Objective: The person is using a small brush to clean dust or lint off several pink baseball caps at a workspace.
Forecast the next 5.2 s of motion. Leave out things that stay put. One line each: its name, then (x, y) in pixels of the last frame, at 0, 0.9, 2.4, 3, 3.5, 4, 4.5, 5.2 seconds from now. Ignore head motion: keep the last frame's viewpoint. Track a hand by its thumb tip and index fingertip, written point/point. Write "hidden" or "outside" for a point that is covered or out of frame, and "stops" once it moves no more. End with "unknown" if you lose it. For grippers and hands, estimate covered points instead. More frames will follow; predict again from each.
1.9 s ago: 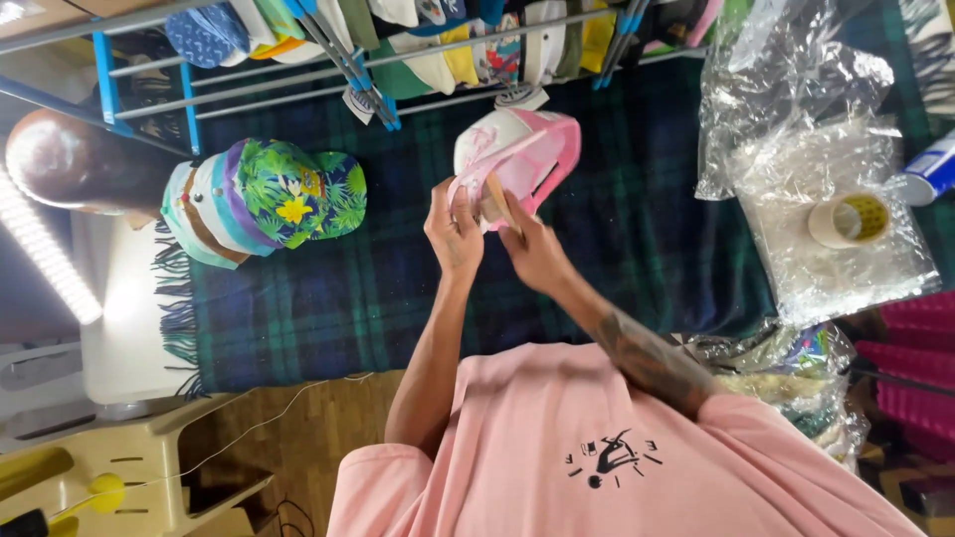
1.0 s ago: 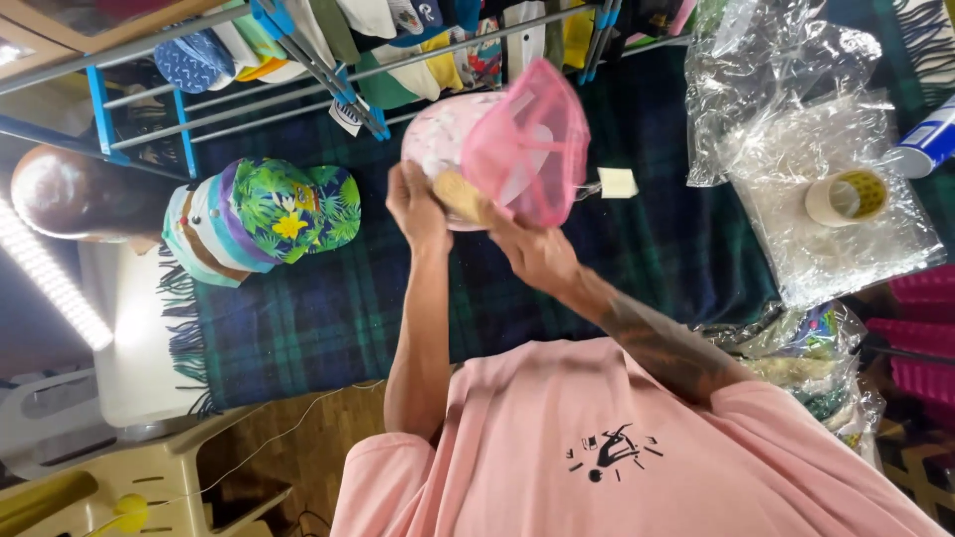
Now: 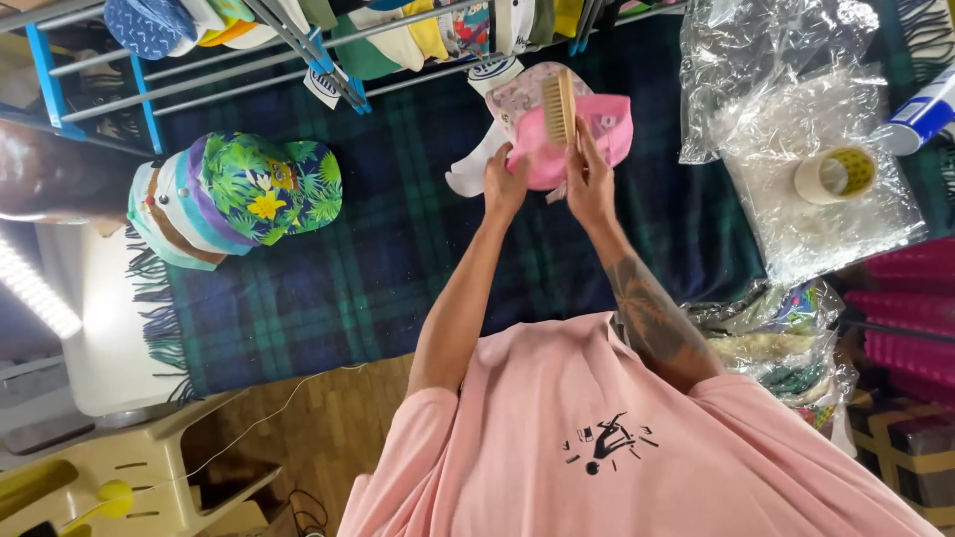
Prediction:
pink and white baseball cap: (555, 127) (541, 159) (461, 136) (491, 139) (484, 117) (512, 140) (477, 109) (487, 148)
small wooden brush: (560, 112) (570, 85) (481, 179) (483, 211) (473, 148) (532, 184) (484, 154) (499, 177)
left hand: (524, 154)/(510, 141) (502, 160)/(507, 156) (409, 166)/(411, 139) (446, 158)/(451, 139) (451, 180)/(455, 177) (463, 209)/(475, 190) (432, 200)/(440, 180) (434, 209)/(439, 199)
right hand: (571, 146)/(579, 113) (567, 131)/(586, 88) (497, 202)/(489, 184) (477, 215)/(464, 185) (495, 181)/(492, 148) (520, 165)/(514, 150) (498, 183)/(498, 148) (491, 193)/(487, 167)

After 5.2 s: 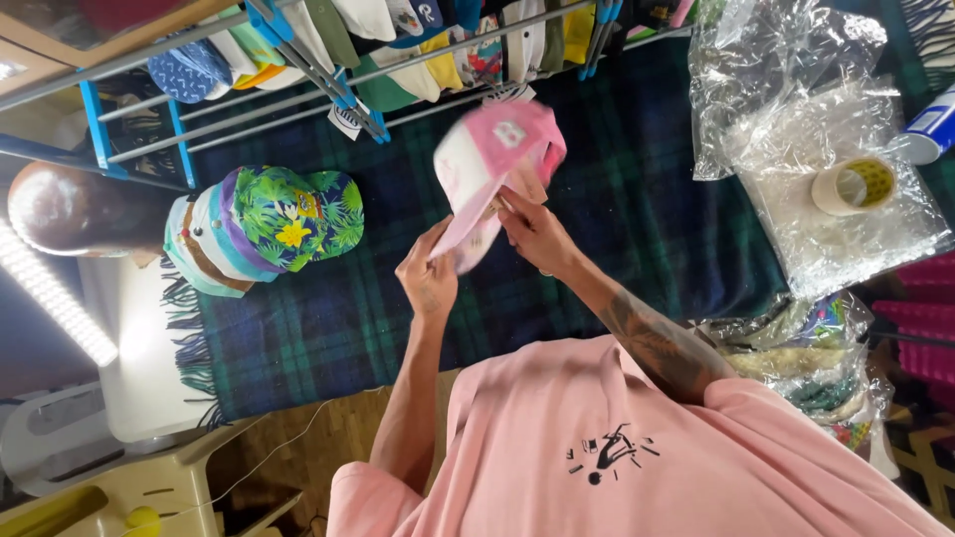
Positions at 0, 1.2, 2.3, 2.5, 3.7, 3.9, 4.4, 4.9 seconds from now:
pink and white baseball cap: (495, 172) (471, 166) (476, 180) (484, 188) (476, 172) (476, 180) (475, 161) (504, 164)
small wooden brush: (509, 197) (473, 187) (488, 216) (520, 174) (470, 230) (505, 172) (510, 202) (504, 181)
left hand: (446, 232)/(451, 222) (427, 204)/(423, 171) (422, 201)/(430, 192) (431, 196)/(435, 188) (422, 189)/(424, 175) (428, 179)/(428, 161) (430, 165)/(430, 148) (452, 201)/(449, 187)
right hand: (501, 213)/(496, 188) (507, 223)/(489, 213) (511, 249)/(508, 241) (552, 195)/(529, 178) (499, 253)/(485, 236) (556, 185)/(521, 175) (534, 235)/(532, 227) (521, 203)/(501, 222)

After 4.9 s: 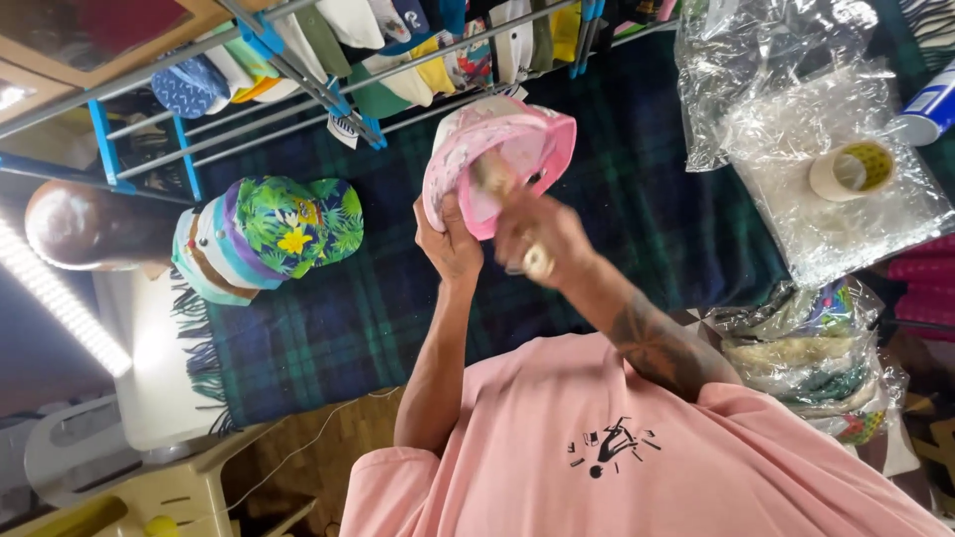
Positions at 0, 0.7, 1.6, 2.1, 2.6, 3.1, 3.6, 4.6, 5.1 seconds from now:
pink and white baseball cap: (495, 161) (483, 165) (476, 176) (506, 177) (496, 181) (472, 154) (450, 158) (454, 162) (467, 170)
small wooden brush: (497, 179) (516, 163) (502, 171) (546, 264) (567, 243) (491, 163) (476, 158) (509, 185) (491, 213)
left hand: (446, 198)/(443, 185) (435, 164)/(440, 148) (424, 207)/(430, 206) (463, 238)/(420, 196) (429, 218)/(433, 194) (530, 227)/(504, 183) (508, 224)/(475, 177) (520, 253)/(488, 194) (477, 227)/(471, 198)
right hand: (515, 199)/(495, 219) (560, 182)/(527, 176) (511, 201)/(515, 170) (514, 216)/(525, 242) (559, 226)/(558, 236) (517, 202)/(518, 164) (503, 201)/(504, 161) (532, 226)/(534, 189) (511, 250)/(513, 206)

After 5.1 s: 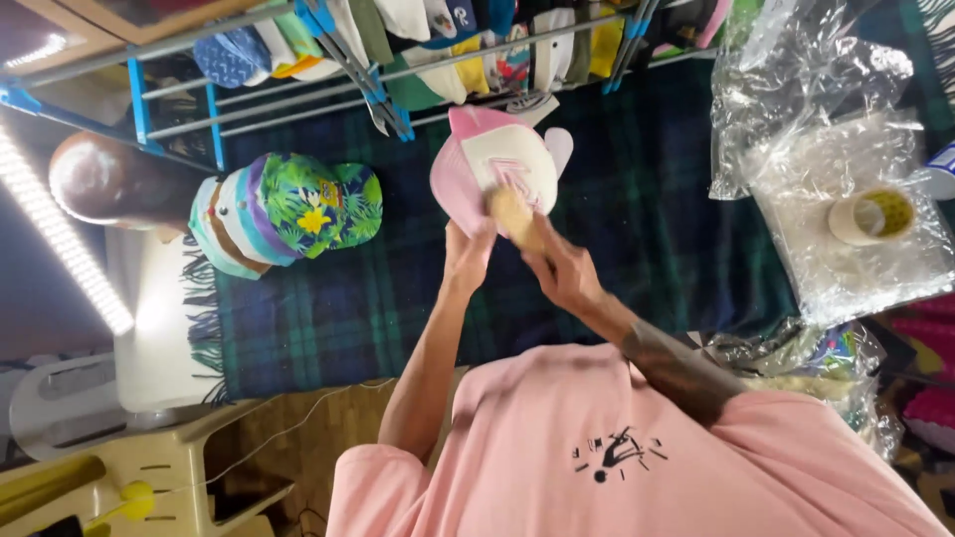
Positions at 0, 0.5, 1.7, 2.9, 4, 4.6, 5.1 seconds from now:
pink and white baseball cap: (492, 170) (517, 163) (516, 164) (524, 169) (507, 160) (521, 177) (514, 190)
small wooden brush: (512, 215) (533, 243) (534, 140) (532, 253) (546, 187) (551, 119) (605, 164)
left hand: (495, 228)/(493, 199) (520, 224)/(520, 206) (565, 267)/(541, 191) (482, 195)/(497, 199) (553, 242)/(514, 185) (569, 266)/(528, 195) (508, 243)/(496, 207)
right hand: (527, 254)/(535, 211) (550, 271)/(555, 234) (555, 182)/(553, 151) (555, 284)/(555, 249) (558, 228)/(569, 190) (569, 167)/(581, 122) (614, 202)/(625, 164)

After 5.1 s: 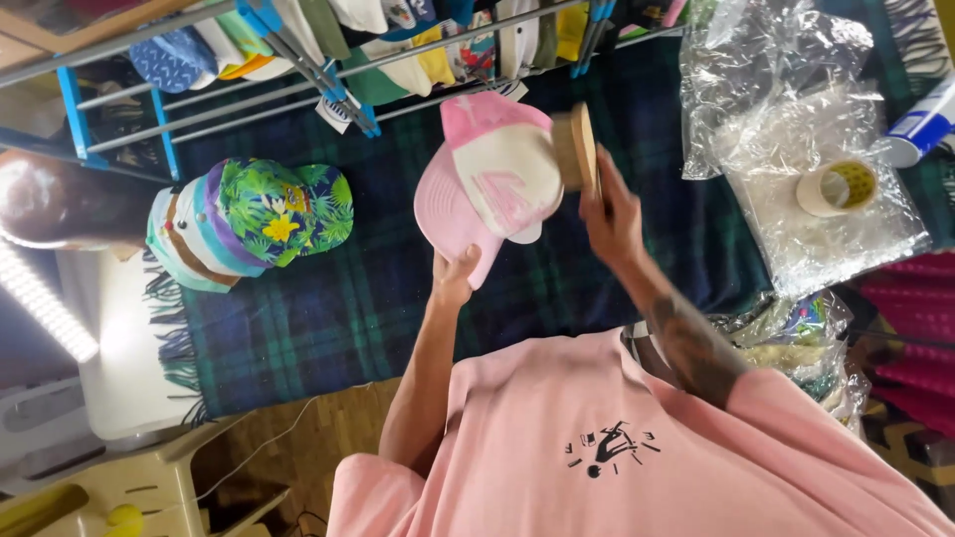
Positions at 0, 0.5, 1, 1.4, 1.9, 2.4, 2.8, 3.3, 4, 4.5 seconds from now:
pink and white baseball cap: (486, 182) (436, 182) (477, 198) (485, 214) (494, 202) (519, 205) (527, 218) (500, 209) (515, 194) (486, 183)
small wooden brush: (577, 149) (547, 244) (632, 103) (518, 212) (507, 240) (504, 223) (558, 197) (572, 159) (546, 286) (573, 187)
left hand: (484, 238)/(469, 201) (352, 214)/(387, 178) (375, 282)/(447, 221) (464, 227)/(476, 207) (500, 236)/(499, 236) (429, 210)/(470, 159) (495, 204)/(483, 223) (476, 211)/(484, 200) (481, 225)/(433, 193) (454, 222)/(460, 237)
right hand: (589, 189)/(598, 149) (566, 274)/(568, 239) (647, 141)/(660, 97) (553, 235)/(545, 194) (547, 252)/(529, 221) (539, 240)/(523, 204) (584, 218)/(571, 182) (585, 185)/(573, 173) (558, 211)/(552, 206) (578, 212)/(589, 207)

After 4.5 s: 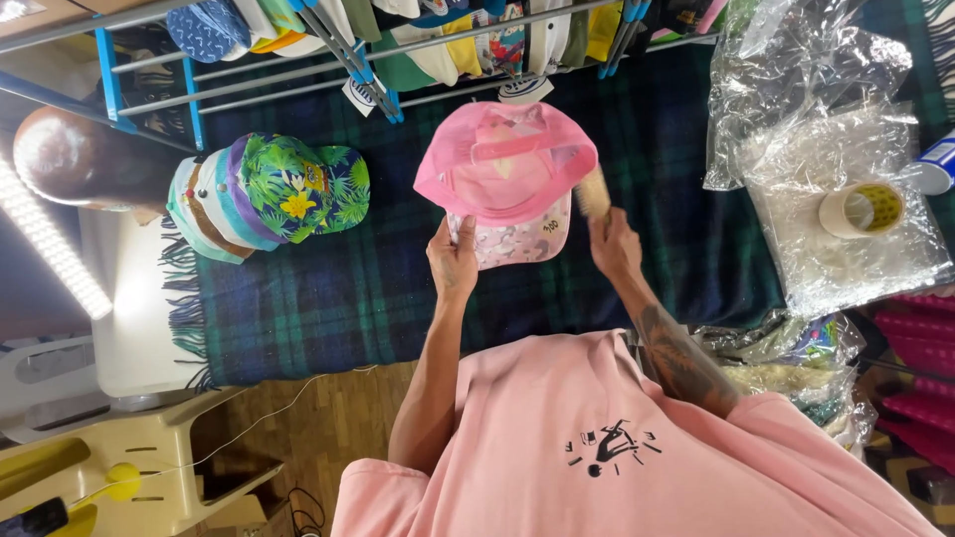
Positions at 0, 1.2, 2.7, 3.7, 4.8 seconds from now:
pink and white baseball cap: (504, 179) (531, 176) (545, 161) (501, 201) (521, 178)
small wooden brush: (591, 191) (607, 203) stops
left hand: (469, 216)/(474, 232) (437, 152)/(411, 112) (550, 229)/(537, 169) (530, 239)/(504, 209) (454, 157)/(455, 142)
right hand: (594, 216)/(605, 212) (554, 236)/(551, 220) (562, 171)/(547, 170) (524, 129)/(528, 158) (558, 225)/(560, 205)

